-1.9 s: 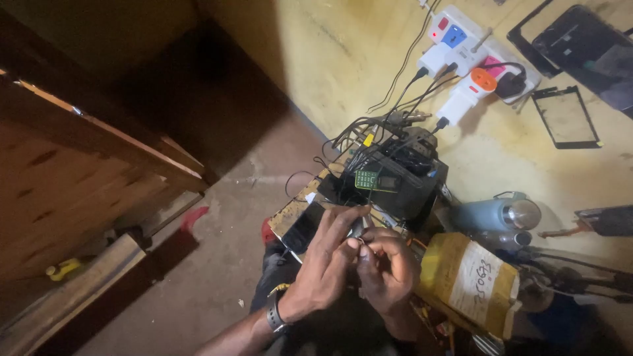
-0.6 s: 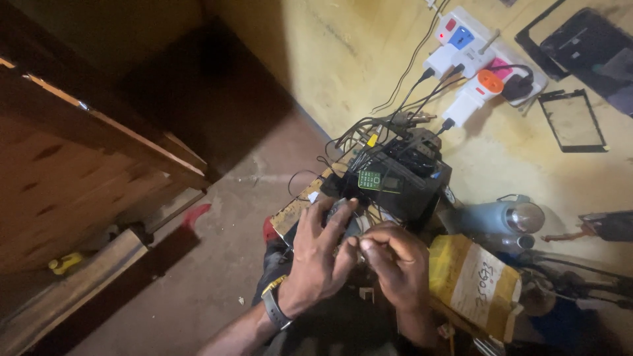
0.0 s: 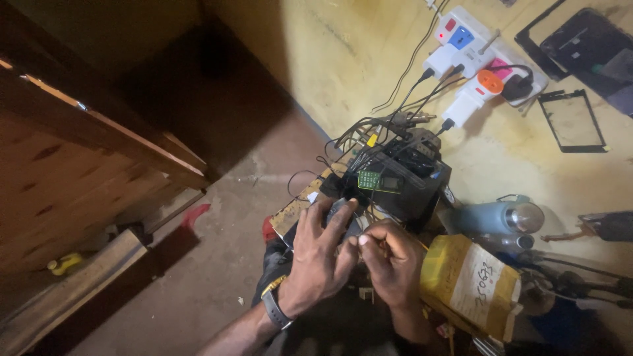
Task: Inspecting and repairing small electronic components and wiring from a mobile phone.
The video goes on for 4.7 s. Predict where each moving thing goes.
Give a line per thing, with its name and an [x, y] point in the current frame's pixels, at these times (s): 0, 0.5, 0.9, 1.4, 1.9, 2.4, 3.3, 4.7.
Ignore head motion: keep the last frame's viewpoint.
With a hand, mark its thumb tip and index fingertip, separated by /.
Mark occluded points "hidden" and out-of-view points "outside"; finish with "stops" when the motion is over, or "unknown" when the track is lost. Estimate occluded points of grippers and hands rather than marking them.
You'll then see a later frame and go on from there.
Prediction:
thin black charging wire: [372, 194] [371, 194] [370, 193] [369, 194] [368, 193] [359, 193] stops
right hand: [365, 235]/[365, 246] [366, 236]/[363, 239] [364, 235]/[364, 239] [367, 234]/[364, 236] [366, 235]/[364, 237] [368, 236]/[358, 232] [365, 239]/[355, 241] [362, 239]/[362, 244]

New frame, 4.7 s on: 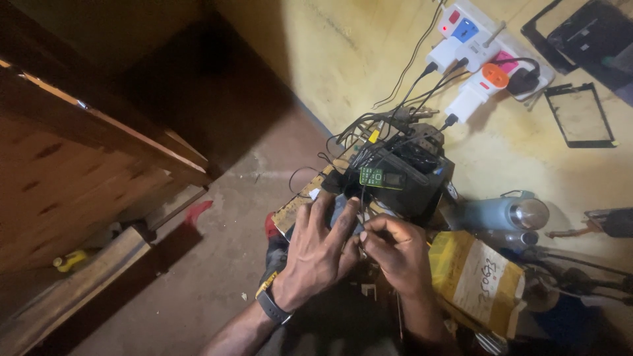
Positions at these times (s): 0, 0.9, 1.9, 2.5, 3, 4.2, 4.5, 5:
right hand: [363, 236]/[363, 242] [363, 238]/[358, 227] [363, 232]/[364, 236] [362, 230]/[365, 236] [362, 229]/[361, 226] stops

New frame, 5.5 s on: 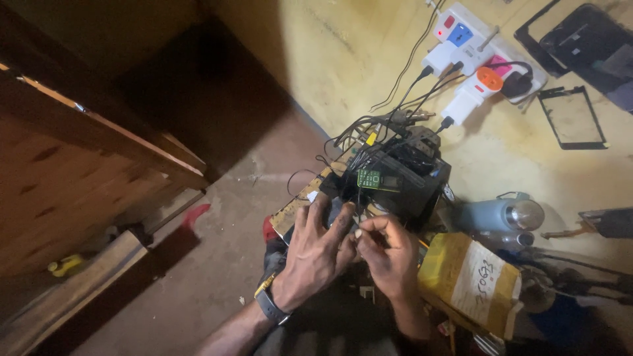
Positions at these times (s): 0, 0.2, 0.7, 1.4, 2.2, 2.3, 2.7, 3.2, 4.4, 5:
small dark grey phone battery: [342, 218] [341, 219] [332, 230] [319, 249] [329, 271] [328, 273] [326, 274] [325, 273] [326, 274] [323, 267]
thin black charging wire: [359, 190] [358, 190] [352, 195] [350, 206] [357, 214] [356, 216] [353, 218] [352, 223] [351, 221] [350, 218]
left hand: [356, 239]/[352, 208] [356, 241]/[352, 208] [344, 253]/[342, 220] [331, 274]/[332, 239] [331, 298]/[343, 264] [334, 300]/[344, 266] [330, 302]/[341, 267] [335, 302]/[340, 263] [335, 309]/[342, 262] [332, 292]/[337, 260]
right hand: [359, 235]/[361, 232] [358, 235]/[361, 232] [348, 248]/[351, 247] [339, 269]/[342, 266] [348, 280]/[352, 274] [345, 282]/[348, 279] [343, 285]/[344, 283] [342, 290]/[345, 288] [344, 291]/[347, 288] [342, 283]/[344, 280]

